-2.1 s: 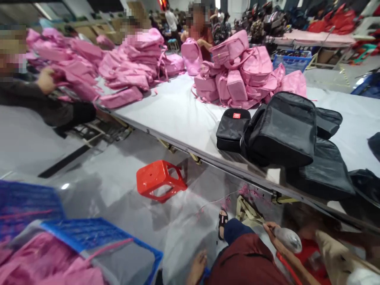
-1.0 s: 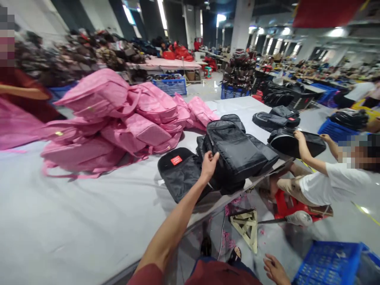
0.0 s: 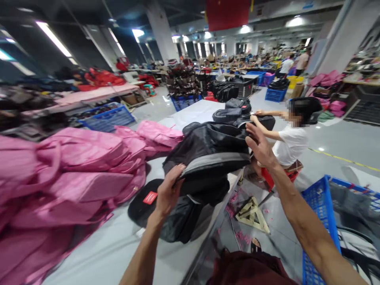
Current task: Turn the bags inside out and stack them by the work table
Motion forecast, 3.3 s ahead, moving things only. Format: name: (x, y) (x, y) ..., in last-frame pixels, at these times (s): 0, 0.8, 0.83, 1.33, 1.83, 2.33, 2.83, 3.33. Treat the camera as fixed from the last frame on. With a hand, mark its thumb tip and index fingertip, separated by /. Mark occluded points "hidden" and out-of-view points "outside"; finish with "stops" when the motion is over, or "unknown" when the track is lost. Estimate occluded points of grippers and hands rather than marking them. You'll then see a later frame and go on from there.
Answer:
black backpack with grey zipper band: (209, 154) (216, 174) (217, 174) (207, 181) (202, 186) (245, 197) (312, 264) (325, 270)
left hand: (183, 177)/(184, 168) (184, 212)/(183, 212) (185, 213)/(183, 213) (203, 214)/(190, 212) (203, 234)/(221, 227) (204, 253)/(219, 261) (286, 276)/(304, 271) outside
right hand: (244, 138)/(244, 125) (235, 161)/(240, 149) (237, 162)/(241, 150) (227, 165)/(234, 153) (214, 144)/(224, 136) (287, 146)/(295, 144) (326, 219)/(332, 228) unknown

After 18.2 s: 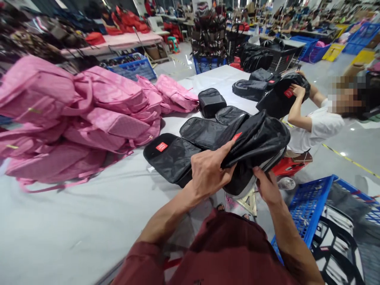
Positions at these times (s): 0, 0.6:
black backpack with red label: (255, 149) (224, 154)
left hand: (233, 159)/(233, 141) (214, 151)/(213, 147)
right hand: (249, 167)/(244, 162) (229, 155)/(234, 167)

